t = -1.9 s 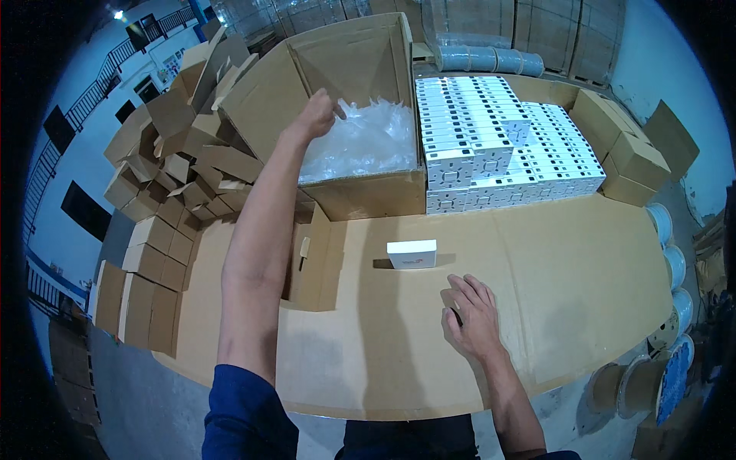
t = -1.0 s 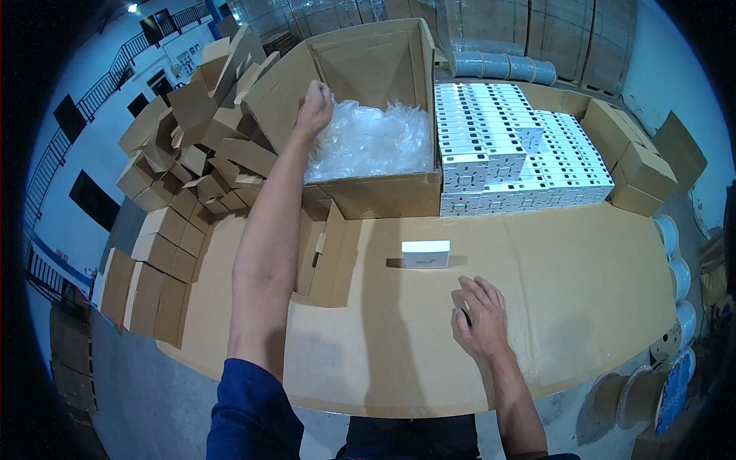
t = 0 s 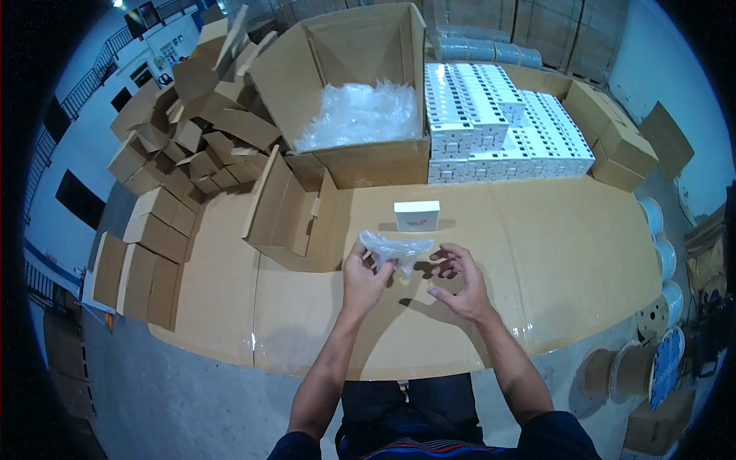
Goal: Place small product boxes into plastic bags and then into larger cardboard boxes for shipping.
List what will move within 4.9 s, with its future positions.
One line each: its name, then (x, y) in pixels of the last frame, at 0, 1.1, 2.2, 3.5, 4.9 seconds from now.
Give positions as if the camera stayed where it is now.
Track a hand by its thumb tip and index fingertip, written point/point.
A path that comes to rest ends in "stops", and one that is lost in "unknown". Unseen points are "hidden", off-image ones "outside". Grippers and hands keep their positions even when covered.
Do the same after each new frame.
clear plastic bag: (397, 250) (402, 255) (386, 254) (392, 280) (401, 258)
left hand: (392, 259)/(381, 242) (391, 259)/(388, 246) (374, 235)/(374, 238) (381, 253)/(372, 258) (390, 280)/(384, 262)
right hand: (430, 283)/(440, 252) (424, 238)/(421, 242) (402, 252)/(396, 230) (407, 271)/(410, 263) (443, 216)/(439, 193)

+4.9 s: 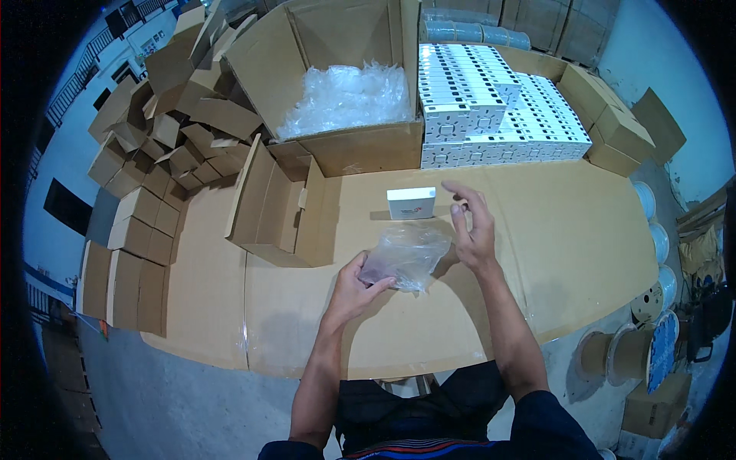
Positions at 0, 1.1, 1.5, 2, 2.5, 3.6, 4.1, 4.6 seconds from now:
clear plastic bag: (405, 256) (400, 246) (392, 252) (393, 257) (406, 261) (404, 234) (402, 230) (400, 239)
small white product box: (412, 204) (432, 187) (419, 203) (407, 228) (411, 232) (401, 238) stops
left hand: (394, 281)/(386, 261) (390, 268)/(383, 249) (384, 268)/(376, 249) (388, 269)/(378, 252) (384, 252)/(382, 239) (375, 225)/(385, 208) (388, 232)/(381, 211) (378, 234)/(378, 230)
right hand: (452, 210)/(448, 185) (456, 207)/(462, 203) (447, 216)/(453, 210) (437, 223)/(443, 216) (438, 224)/(444, 215) (428, 223)/(430, 219) (425, 224)/(426, 208) (418, 229)/(412, 222)

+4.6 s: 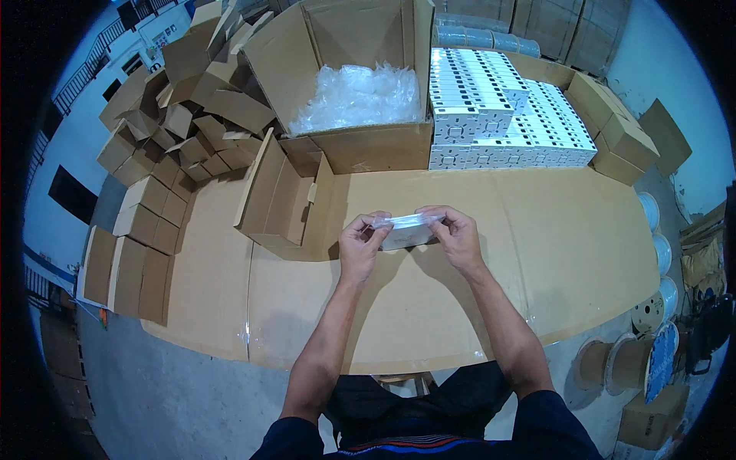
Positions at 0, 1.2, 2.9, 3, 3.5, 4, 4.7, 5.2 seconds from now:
clear plastic bag: (407, 230) (406, 233) (308, 159) (302, 163) (302, 174) (301, 173) (311, 158) (311, 158)
small white product box: (406, 231) (405, 233) (309, 159) (301, 163) (302, 174) (301, 174) (311, 159) (311, 159)
left hand: (386, 224)/(386, 221) (369, 213)/(370, 212) (355, 295)/(336, 260) (350, 293)/(331, 260) (351, 290)/(333, 255) unknown
right hand: (425, 221)/(420, 214) (413, 234)/(415, 216) (298, 169)/(294, 160) (287, 169)/(283, 160) (291, 183)/(286, 170) (280, 174)/(281, 168) (331, 151)/(328, 134) (549, 63)/(542, 53)

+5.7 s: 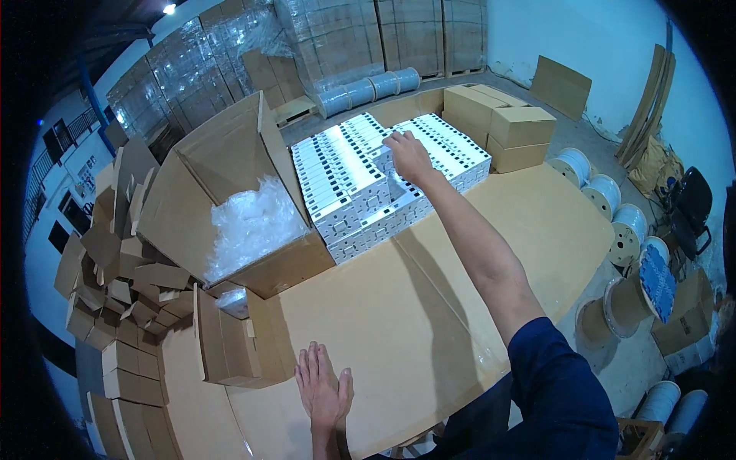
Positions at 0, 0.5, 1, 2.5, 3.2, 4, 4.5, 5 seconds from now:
small white product box: (388, 155) (394, 175) (362, 270) (319, 338) (317, 341) (324, 337) stops
left hand: (347, 375)/(319, 350) (340, 376)/(314, 352) (314, 369)/(295, 350) (301, 359)/(293, 347) (300, 364)/(292, 351) (251, 342)/(247, 331) (241, 226)/(237, 212) (196, 191)/(190, 191)
right hand: (397, 153)/(385, 142) (405, 173)/(397, 161) (368, 280)/(359, 267) (330, 345)/(330, 329) (330, 353)/(322, 334) (345, 342)/(330, 331) (351, 339)/(337, 328) (355, 343)/(341, 330)

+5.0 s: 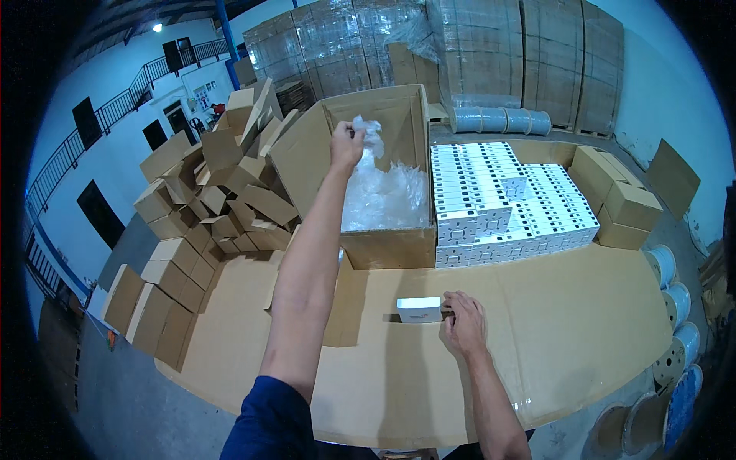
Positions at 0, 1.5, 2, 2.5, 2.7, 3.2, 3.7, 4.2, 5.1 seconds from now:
clear plastic bag: (367, 138) (419, 333) (413, 342) (415, 337) (413, 333) (416, 340) (423, 344) (416, 348) (412, 343)
left hand: (365, 132)/(357, 130) (404, 327)/(405, 329) (393, 322)/(394, 326) (381, 321)/(385, 329) (381, 338)/(371, 313) (414, 348)/(413, 341) (419, 352)/(420, 343) (415, 355)/(415, 344) (404, 357)/(403, 349)
right hand: (451, 318)/(445, 302) (434, 318)/(433, 321) (434, 318)/(433, 321) (436, 334)/(426, 325) (434, 334)/(427, 328) (429, 337)/(435, 317) (425, 348)/(428, 335) (426, 350)/(429, 342) (423, 358)/(423, 339)

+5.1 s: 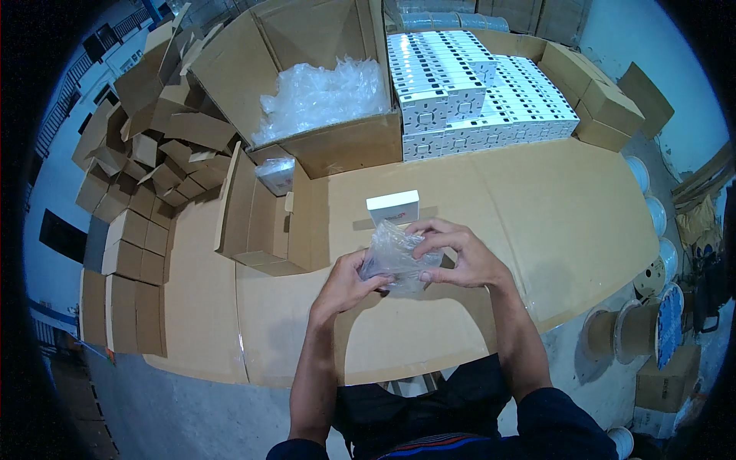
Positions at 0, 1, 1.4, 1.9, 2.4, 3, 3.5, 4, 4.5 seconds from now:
small white product box: (393, 208) (393, 208) (393, 208) (392, 203) (415, 164) (393, 193) (388, 216) (380, 233) (377, 241)
clear plastic bag: (400, 259) (379, 264) (374, 248) (386, 242) (381, 236) (379, 243) (382, 246) (383, 257) (369, 236)
left hand: (392, 279)/(388, 268) (381, 280)/(375, 266) (377, 272)/(372, 266) (382, 263)/(379, 258) (378, 254)/(375, 252) (374, 256)/(372, 254) (378, 261)/(376, 256) (368, 239)/(373, 236) (344, 224)/(352, 217)
right hand: (421, 277)/(415, 250) (374, 265)/(357, 249) (421, 201)/(408, 174) (413, 211)/(400, 190) (437, 180)/(442, 179) (421, 193)/(428, 190) (408, 207)/(416, 201) (395, 216)/(398, 210) (382, 228)/(376, 223)

